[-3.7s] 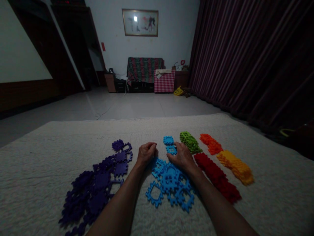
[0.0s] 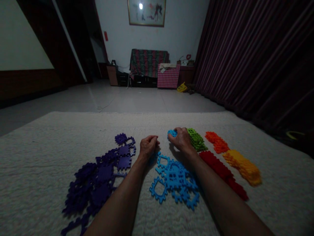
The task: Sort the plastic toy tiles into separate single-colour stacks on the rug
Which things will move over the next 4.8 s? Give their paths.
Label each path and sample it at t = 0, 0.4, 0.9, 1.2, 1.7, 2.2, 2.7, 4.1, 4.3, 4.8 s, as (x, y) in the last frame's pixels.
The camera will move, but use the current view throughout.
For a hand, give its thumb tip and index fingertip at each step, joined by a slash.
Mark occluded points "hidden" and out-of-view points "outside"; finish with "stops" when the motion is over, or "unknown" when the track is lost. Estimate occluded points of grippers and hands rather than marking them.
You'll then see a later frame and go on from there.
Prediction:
light blue round-hole tile: hidden hidden hidden hidden hidden (167, 153) (169, 150) (186, 152) (186, 155) (178, 135)
light blue four-pane window tile: (173, 178) (173, 178) (173, 178) (173, 178) (172, 179) (163, 174) stops
left hand: (159, 136)/(159, 138) (159, 136)/(158, 138) (158, 136)/(157, 137) (160, 139)/(160, 139) (163, 151)/(167, 154) (162, 148)/(164, 145) (166, 148)/(166, 145) unknown
right hand: (170, 134)/(175, 130) (169, 132)/(174, 129) (170, 166)/(170, 151) (179, 201)/(172, 159) (169, 187)/(173, 164) (169, 176)/(170, 163) (182, 159)/(178, 154) (183, 157)/(184, 144) (181, 159)/(183, 147) (173, 138)/(179, 133)

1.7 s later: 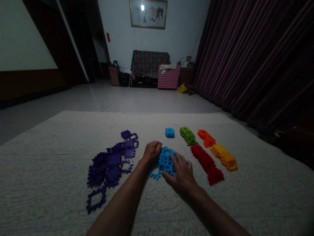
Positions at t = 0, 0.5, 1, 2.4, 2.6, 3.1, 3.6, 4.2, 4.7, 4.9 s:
light blue round-hole tile: hidden (164, 146) (166, 143) (179, 145) (179, 147) (174, 132) (170, 135) stops
light blue four-pane window tile: (167, 163) (160, 157) (159, 152) stops
left hand: (161, 144)/(164, 147) (160, 142)/(162, 140) (163, 141)/(164, 139) unknown
right hand: (165, 171)/(169, 154) (165, 162)/(167, 153) (176, 150)/(173, 147) (177, 148)/(178, 139) (175, 150)/(177, 142) (170, 134)/(175, 130) (167, 136)/(174, 132) (167, 137)/(174, 132) (165, 146)/(167, 145) (165, 152)/(166, 151)

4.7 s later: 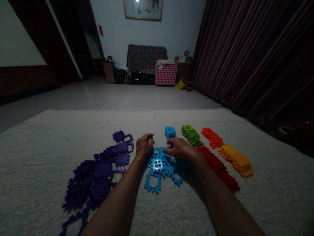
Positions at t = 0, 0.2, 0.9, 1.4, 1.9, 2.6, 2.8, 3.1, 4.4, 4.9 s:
light blue solid square tile: (165, 153) (164, 156) (174, 147) (170, 152) (170, 145) (172, 137) stops
right hand: (165, 149)/(167, 147) (165, 157)/(166, 155) (171, 153)/(169, 143) (171, 160)/(165, 144) (168, 151)/(168, 143) (168, 137)/(175, 132) stops

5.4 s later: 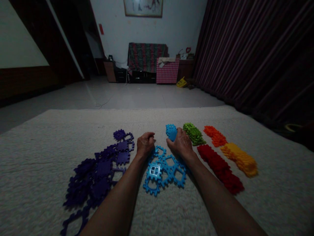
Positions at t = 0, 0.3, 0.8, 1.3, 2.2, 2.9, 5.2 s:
light blue open frame tile: (160, 152) (160, 152) (160, 152) (160, 152) (166, 146) (174, 139) (174, 139)
left hand: (151, 137)/(155, 134) (151, 138)/(155, 134) (151, 137)/(156, 134) (151, 138)/(155, 134) (151, 135)/(152, 131) (151, 136)/(154, 132) (161, 143)/(162, 138)
right hand: (169, 138)/(177, 130) (170, 139)/(176, 131) (170, 139)/(176, 131) (170, 140)/(177, 130) (169, 144)/(169, 147) (179, 139)/(179, 141) (179, 161)/(180, 150)

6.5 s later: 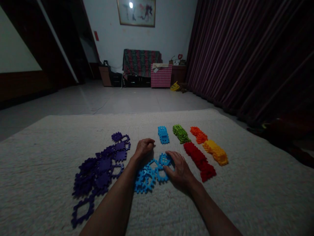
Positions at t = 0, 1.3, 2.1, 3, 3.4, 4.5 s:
light blue open frame tile: hidden (173, 163) (173, 159) (170, 145) (165, 140) (165, 140)
left hand: (151, 144)/(155, 142) (144, 141)/(148, 138) stops
right hand: (166, 165)/(165, 153) (169, 162)/(171, 151) (169, 160)/(169, 150) (167, 148)/(170, 137) (163, 142)/(168, 133) (163, 142)/(168, 134)

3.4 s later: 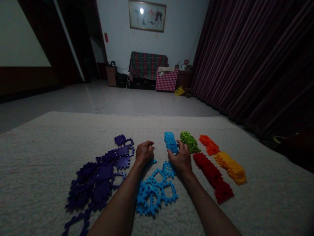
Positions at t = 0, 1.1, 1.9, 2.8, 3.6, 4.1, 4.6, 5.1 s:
light blue four-pane window tile: (149, 190) (149, 190) (149, 190) (142, 194) (154, 198) stops
light blue square frame tile: (145, 204) (145, 204) (145, 204) (142, 208) (156, 211) hidden hidden hidden
light blue square frame tile: (168, 192) (168, 192) (168, 192) (168, 189) (176, 191) (177, 194) stops
left hand: (150, 147)/(154, 144) (150, 147)/(154, 144) (150, 147)/(153, 144) (143, 148)/(146, 143) unknown
right hand: (170, 150)/(176, 141) (170, 150)/(176, 142) (175, 146)/(177, 141) (137, 228)/(131, 190) (165, 226)/(151, 211) (175, 167)/(177, 165) (161, 173)/(158, 166) (175, 164)/(171, 161)

